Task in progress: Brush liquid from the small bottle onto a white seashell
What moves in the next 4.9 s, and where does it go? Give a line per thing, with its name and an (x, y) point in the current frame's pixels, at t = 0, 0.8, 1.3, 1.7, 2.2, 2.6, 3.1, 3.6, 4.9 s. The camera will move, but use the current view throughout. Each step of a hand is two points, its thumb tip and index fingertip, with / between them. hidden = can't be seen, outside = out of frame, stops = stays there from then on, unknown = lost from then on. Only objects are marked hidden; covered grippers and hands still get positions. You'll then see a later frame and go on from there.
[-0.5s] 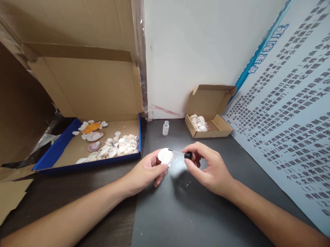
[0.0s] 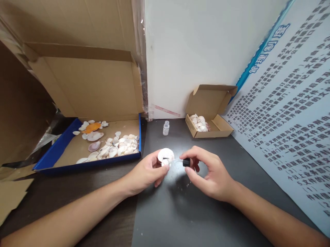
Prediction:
black bottle cap with brush: (186, 162) (190, 159) (191, 153) (186, 154) (184, 158) (187, 156) (186, 162) (186, 158) (190, 158)
left hand: (175, 167)/(171, 162) (173, 170)/(172, 166) (175, 168)/(174, 164) (170, 164)/(168, 162) (170, 162)/(168, 160) (168, 159)/(164, 159) (168, 159)/(163, 160) (166, 156)/(163, 159) (167, 160)/(164, 162)
right hand: (189, 166)/(183, 160) (189, 163)/(185, 156) (189, 160)/(186, 154) (186, 161)/(186, 154) (187, 159)/(184, 155) (189, 160)/(188, 157) (187, 163)/(186, 160) (187, 163)/(186, 161) (188, 163)/(186, 156)

